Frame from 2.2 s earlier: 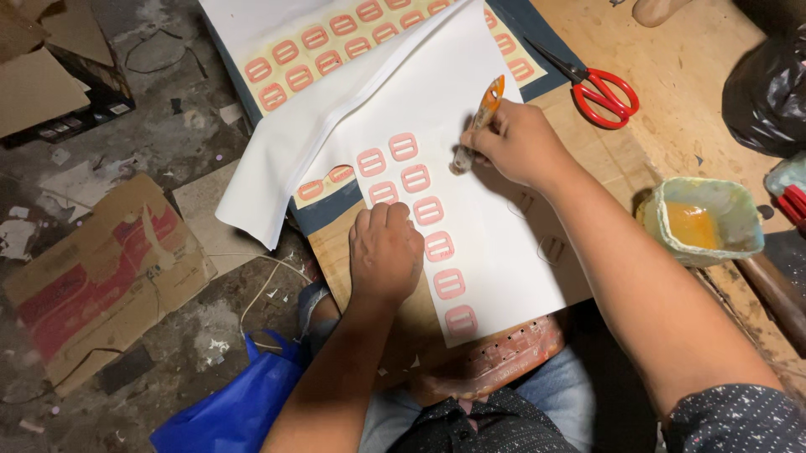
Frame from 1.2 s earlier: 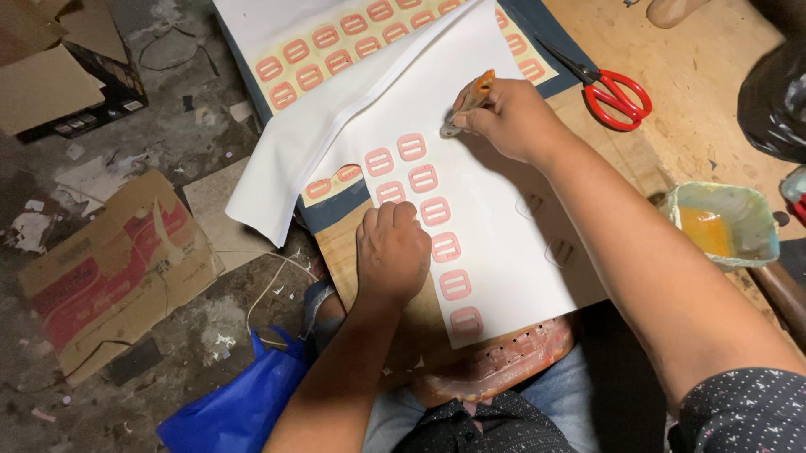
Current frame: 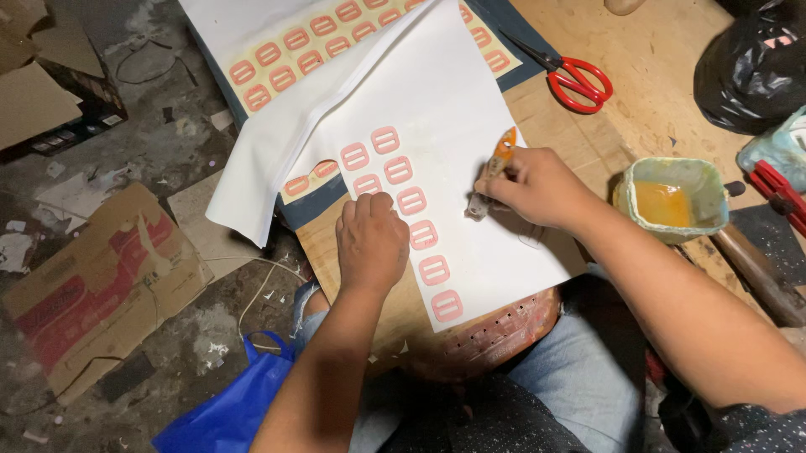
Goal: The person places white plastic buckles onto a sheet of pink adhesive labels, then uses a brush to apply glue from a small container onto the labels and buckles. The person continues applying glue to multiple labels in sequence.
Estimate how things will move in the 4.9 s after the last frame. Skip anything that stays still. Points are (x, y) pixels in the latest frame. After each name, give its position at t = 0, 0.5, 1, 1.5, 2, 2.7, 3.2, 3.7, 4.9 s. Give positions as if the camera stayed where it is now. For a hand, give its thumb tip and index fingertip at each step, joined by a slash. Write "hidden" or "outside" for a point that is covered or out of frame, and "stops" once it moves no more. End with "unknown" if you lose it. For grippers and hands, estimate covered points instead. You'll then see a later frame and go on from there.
orange-handled glue brush: (492, 172) (702, 162) (700, 188) (501, 180) (532, 279) (527, 300) (483, 200) (469, 176) (743, 178)
left hand: (396, 218)/(390, 211) (390, 220)/(384, 207) (392, 218)/(386, 209) (395, 217)/(389, 207) (394, 216)/(388, 207) (395, 218)/(389, 208) (397, 220)/(392, 211) (399, 219)/(391, 209) (452, 282)/(451, 255)
right hand: (479, 183)/(484, 186) (687, 174)/(706, 178) (688, 189)/(672, 188) (486, 194)/(486, 190) (526, 291)/(522, 280) (520, 317)/(510, 301) (483, 207)/(474, 196) (469, 185)/(458, 173) (719, 178)/(741, 171)

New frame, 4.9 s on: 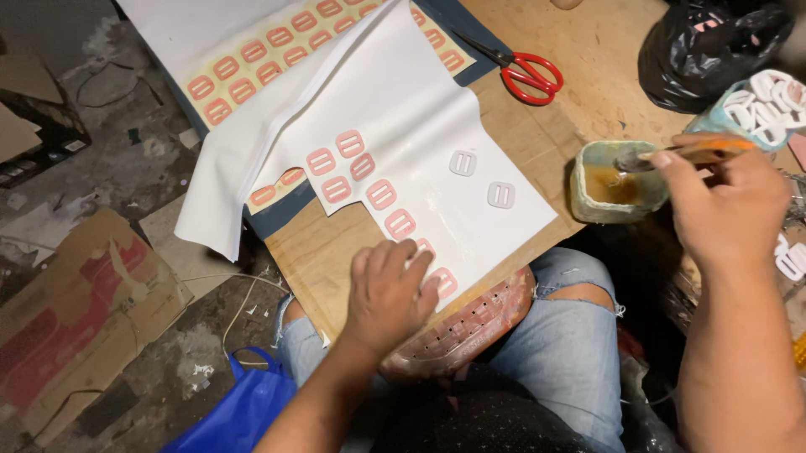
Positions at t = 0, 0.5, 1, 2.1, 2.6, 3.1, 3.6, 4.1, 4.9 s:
orange-handled glue brush: (686, 155) (670, 154) (632, 167) (394, 100) (415, 91) (415, 93) (398, 117) (443, 166) (631, 152)
left hand: (428, 279)/(424, 252) (446, 310)/(439, 270) (408, 285)/(406, 269) (392, 246)/(386, 245) (392, 245)/(386, 245) (393, 244)/(386, 245) (393, 245)/(387, 247) (391, 242)/(384, 240) (392, 245)/(371, 234)
right hand: (666, 157)/(685, 149) (649, 168)/(662, 157) (619, 169)/(620, 163) (372, 101)/(382, 100) (396, 97)/(400, 94) (397, 105)/(400, 101) (391, 131)/(385, 125) (442, 181)/(433, 174) (615, 163)/(632, 151)

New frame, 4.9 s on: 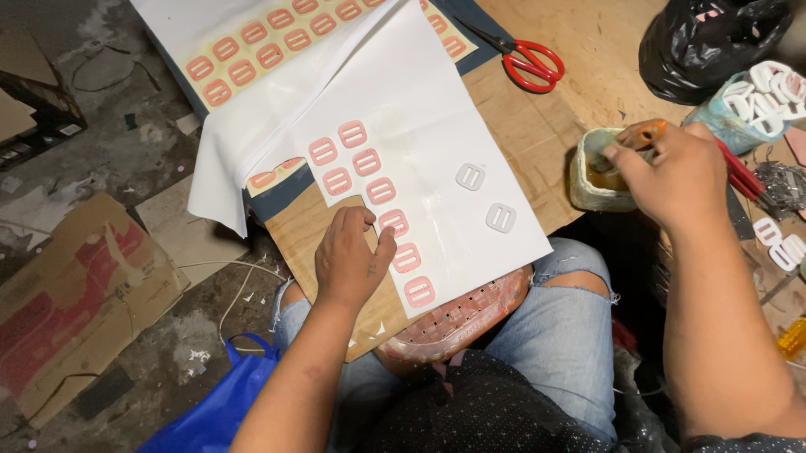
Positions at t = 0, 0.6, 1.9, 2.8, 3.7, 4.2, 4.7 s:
orange-handled glue brush: (630, 143) (524, 148) (418, 112) (480, 287) (507, 324) (543, 191) (539, 203)
left hand: (391, 233)/(370, 221) (393, 232)/(391, 222) (396, 234)/(391, 221) (393, 228)/(386, 218) (391, 227)/(385, 216) (389, 224)/(381, 225) (382, 239)/(380, 226)
right hand: (614, 154)/(631, 143) (521, 156)/(527, 149) (410, 135)/(413, 128) (476, 292)/(472, 284) (492, 323)/(494, 316) (534, 208)/(554, 171) (498, 220)/(506, 213)

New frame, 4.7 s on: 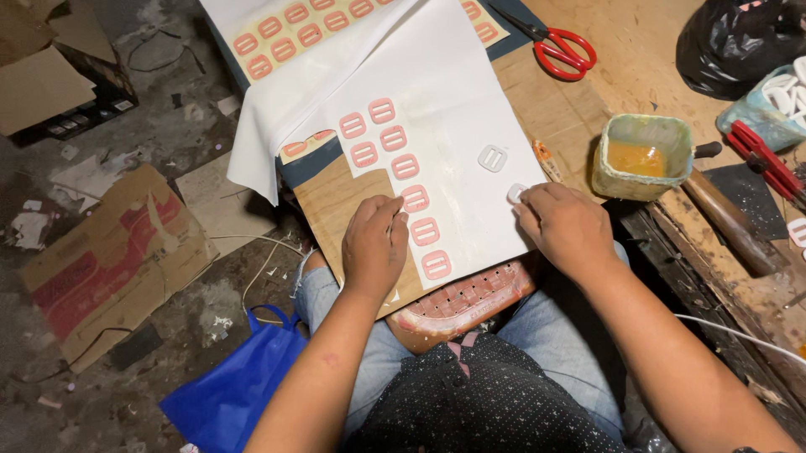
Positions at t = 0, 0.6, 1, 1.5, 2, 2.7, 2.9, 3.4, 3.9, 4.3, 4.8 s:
white and pink plastic buckle: (519, 195) (479, 245) (472, 263) (466, 261) (469, 272) (471, 283) (487, 260) (469, 253) stops
left hand: (402, 218)/(401, 206) (418, 252)/(413, 238) (436, 269)/(429, 243) (472, 283)/(462, 258) (472, 296)/(449, 252) (449, 286)/(445, 249) (449, 280)/(446, 250) (447, 283)/(438, 245) (447, 284)/(441, 246) (449, 284)/(447, 248) (452, 289)/(463, 259)
right hand: (518, 208)/(527, 202) (498, 248)/(506, 232) (491, 256)/(505, 249) (490, 256)/(491, 255) (492, 271)/(500, 267) (486, 286)/(490, 282) (502, 252)/(496, 247) (478, 243)/(484, 227) (480, 243)/(487, 227) stops

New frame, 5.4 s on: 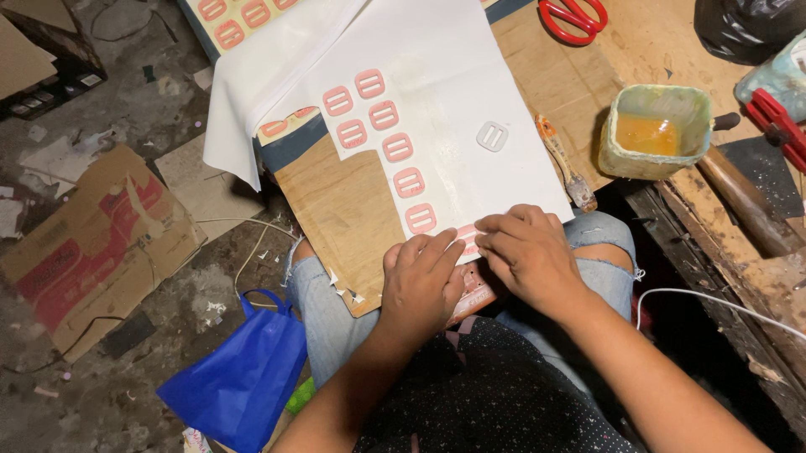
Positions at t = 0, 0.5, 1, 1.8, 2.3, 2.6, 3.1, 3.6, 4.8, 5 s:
white and pink plastic buckle: (491, 136) (490, 136) (472, 171) (457, 203) stops
left hand: (461, 272)/(461, 243) (459, 277)/(462, 240) (452, 276)/(454, 242) (424, 245)/(420, 219) (438, 230)/(437, 197) (445, 226)/(456, 205) (443, 242)/(451, 204) (444, 281)/(446, 246) (437, 206)/(411, 165) (435, 205)/(411, 163)
right hand: (485, 254)/(480, 241) (488, 161)/(493, 141) (486, 172)/(486, 161) (469, 204)/(485, 191) (469, 205)/(487, 193) (468, 204)/(479, 199) (467, 224)/(463, 211) (513, 284)/(521, 288) (535, 268)/(544, 274) (534, 266)/(543, 272)

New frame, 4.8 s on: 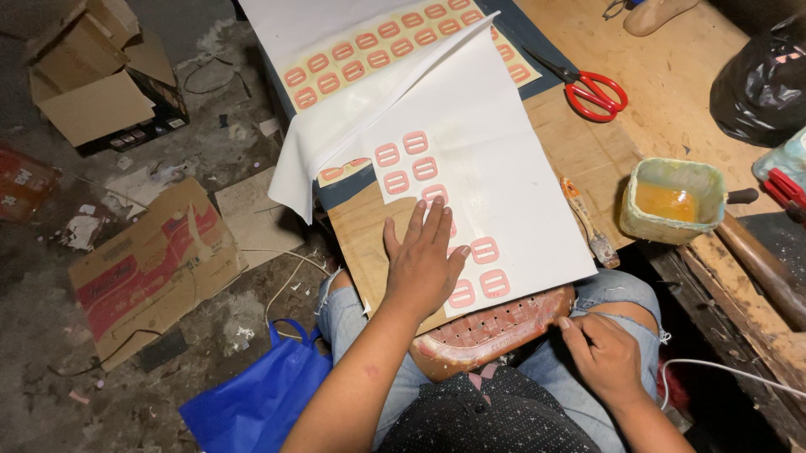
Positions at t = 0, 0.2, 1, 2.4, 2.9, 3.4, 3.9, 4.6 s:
orange-handled glue brush: (588, 221) (588, 221) (588, 221) (588, 221) (596, 205) (742, 161) (749, 163) hidden
left hand: (465, 251)/(444, 212) (464, 249)/(445, 210) (416, 238)/(403, 213) (437, 261)/(414, 217) (444, 313)/(428, 265) (447, 309)/(438, 270) (388, 286)/(400, 303) (317, 341)/(330, 355)
right hand: (558, 319)/(567, 327) (557, 317)/(566, 325) outside (664, 164)/(714, 150) (591, 225)/(608, 209) (718, 169)/(748, 173) (614, 265)/(625, 265) (529, 222)/(537, 234)

